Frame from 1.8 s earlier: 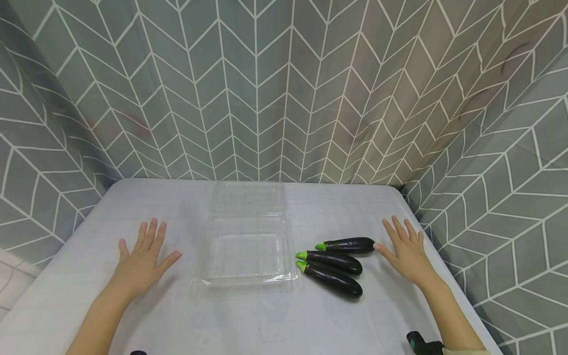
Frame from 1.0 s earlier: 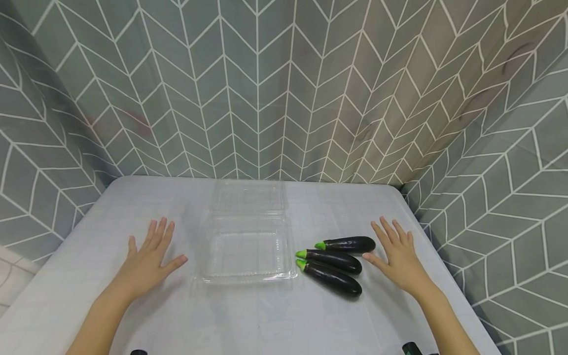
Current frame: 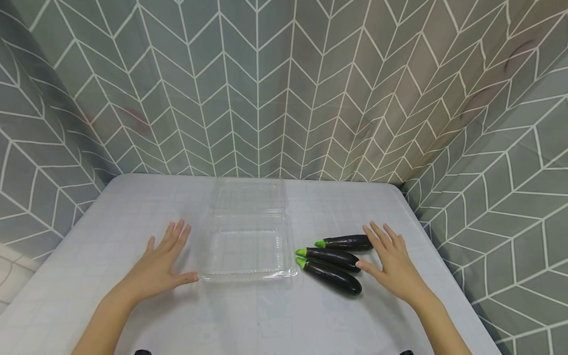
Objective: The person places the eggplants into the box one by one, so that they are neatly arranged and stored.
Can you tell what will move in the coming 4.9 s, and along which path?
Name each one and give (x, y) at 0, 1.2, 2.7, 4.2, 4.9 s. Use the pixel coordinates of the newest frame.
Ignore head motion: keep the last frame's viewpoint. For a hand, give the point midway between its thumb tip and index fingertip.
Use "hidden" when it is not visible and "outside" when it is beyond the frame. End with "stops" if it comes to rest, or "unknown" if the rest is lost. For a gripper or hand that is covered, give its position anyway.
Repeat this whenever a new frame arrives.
dark purple eggplant with green stem: (332, 276) (332, 276) (331, 276) (338, 249) (318, 238)
left hand: (189, 251) (195, 254) (199, 255) (201, 255) unknown
right hand: (361, 246) (345, 257) (340, 286) (352, 257) (331, 246)

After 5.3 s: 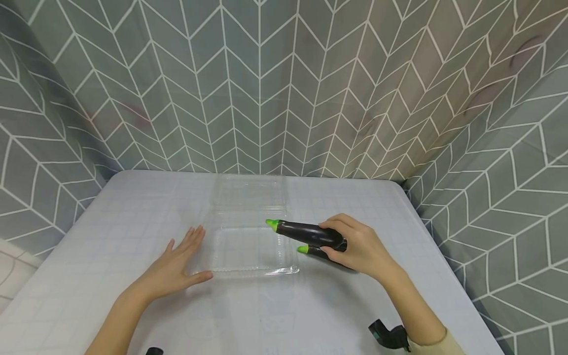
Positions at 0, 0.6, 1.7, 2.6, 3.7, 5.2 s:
dark purple eggplant with green stem: (309, 234) (284, 235) (257, 244) (250, 258) stops
right hand: (321, 240) (298, 241) (271, 248) (260, 260) (259, 247) (302, 248)

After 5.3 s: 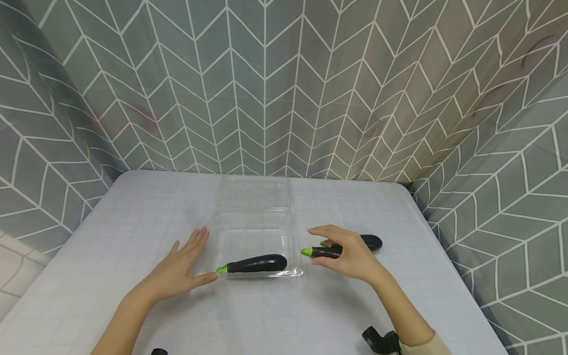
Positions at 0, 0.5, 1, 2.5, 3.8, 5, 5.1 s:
dark purple eggplant with green stem: (335, 253) (335, 253) (335, 253) (336, 254) (343, 238) (321, 225) (319, 224)
right hand: (309, 250) (322, 249) (336, 250) (350, 260) (359, 249) (336, 234) (334, 234)

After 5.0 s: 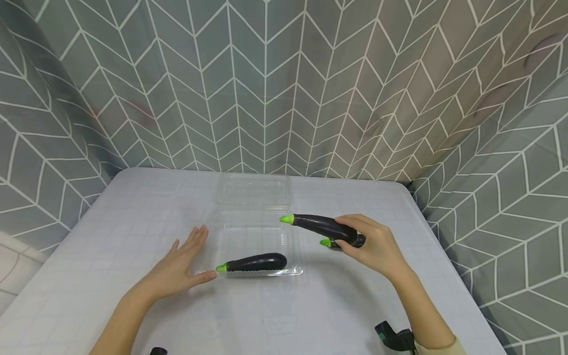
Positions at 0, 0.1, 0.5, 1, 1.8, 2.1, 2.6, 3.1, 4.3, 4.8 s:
dark purple eggplant with green stem: (324, 226) (322, 225) (309, 223) (293, 222) (264, 228) (259, 231) (256, 237) (256, 239) (253, 246) (254, 247)
right hand: (337, 234) (334, 234) (324, 230) (308, 229) (279, 232) (273, 235) (268, 241) (268, 243) (264, 246) (263, 244)

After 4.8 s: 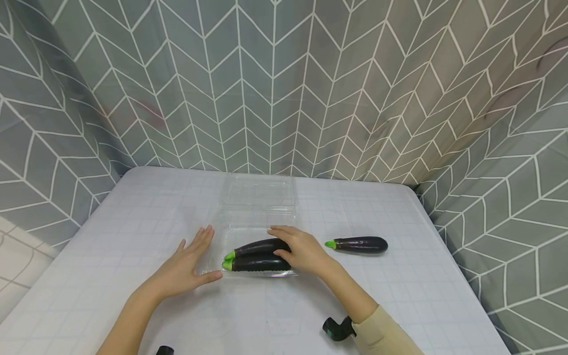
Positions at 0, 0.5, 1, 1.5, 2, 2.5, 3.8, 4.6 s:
right hand: (268, 244) (277, 249) (291, 251) (319, 244) (336, 242) (347, 240) (362, 239) (366, 247)

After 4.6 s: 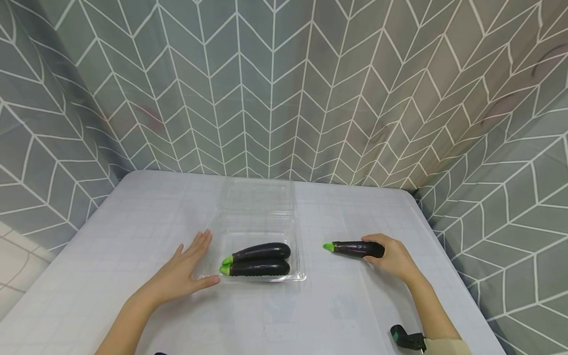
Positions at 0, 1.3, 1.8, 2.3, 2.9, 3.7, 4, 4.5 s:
dark purple eggplant with green stem: (355, 248) (357, 243) (351, 236) (340, 233) (330, 231) (317, 228) (312, 228) (300, 226)
right hand: (364, 251) (366, 248) (360, 242) (350, 238) (340, 236) (327, 233) (320, 234) (310, 232)

